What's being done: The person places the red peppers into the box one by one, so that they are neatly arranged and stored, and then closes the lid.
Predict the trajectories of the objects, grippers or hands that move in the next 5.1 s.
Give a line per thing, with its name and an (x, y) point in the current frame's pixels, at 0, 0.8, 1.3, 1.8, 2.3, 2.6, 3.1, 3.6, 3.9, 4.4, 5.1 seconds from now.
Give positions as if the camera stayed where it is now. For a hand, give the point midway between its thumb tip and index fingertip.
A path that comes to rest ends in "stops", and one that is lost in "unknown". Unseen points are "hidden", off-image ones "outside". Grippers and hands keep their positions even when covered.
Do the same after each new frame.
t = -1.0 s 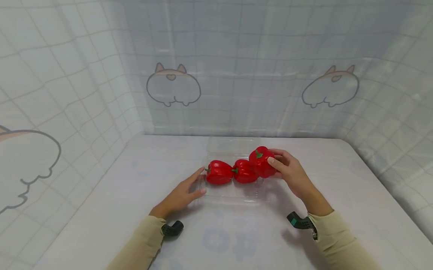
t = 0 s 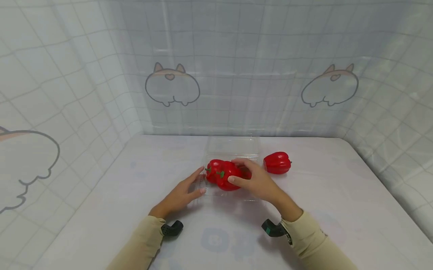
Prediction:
red bell pepper: (229, 176) (220, 181) stops
right hand: (225, 172) (213, 183) (214, 185) (213, 185) (213, 186) (215, 185) (233, 170) (239, 172) (240, 174) (242, 172) (246, 168)

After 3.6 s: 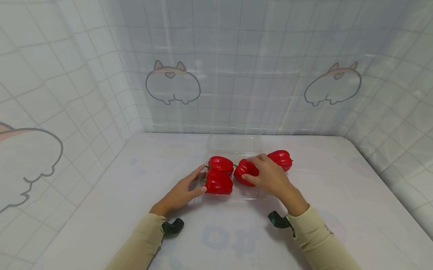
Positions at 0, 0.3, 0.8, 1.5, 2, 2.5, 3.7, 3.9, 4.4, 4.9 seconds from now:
right hand: (240, 172) (241, 173) (242, 171) (247, 167) (271, 156) (281, 156) stops

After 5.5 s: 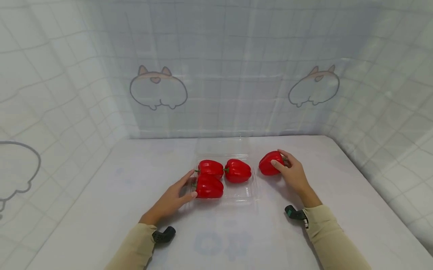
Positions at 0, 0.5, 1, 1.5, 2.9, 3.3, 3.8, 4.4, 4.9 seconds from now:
red bell pepper: (271, 164) (271, 164) (273, 165) (272, 166) (253, 163) (249, 167) (240, 175) (239, 181) (238, 184)
right hand: (270, 156) (271, 157) (271, 157) (268, 159) (248, 158) (242, 164) (233, 176) (228, 183) (232, 180)

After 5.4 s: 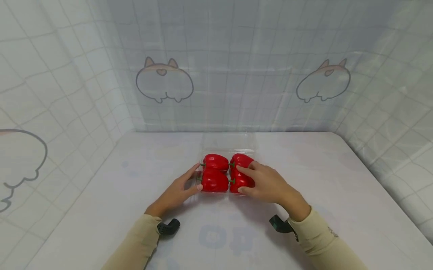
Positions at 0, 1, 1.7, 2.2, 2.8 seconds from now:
right hand: (233, 181) (233, 182) (239, 176) (258, 152) (257, 144)

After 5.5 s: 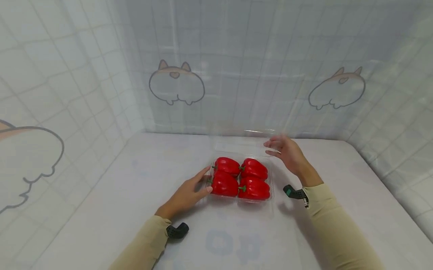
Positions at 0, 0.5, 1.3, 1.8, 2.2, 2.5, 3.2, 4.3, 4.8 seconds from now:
right hand: (268, 138) (268, 146) (264, 161) (263, 165) (262, 164) (262, 164) (268, 161) (273, 173) (272, 177)

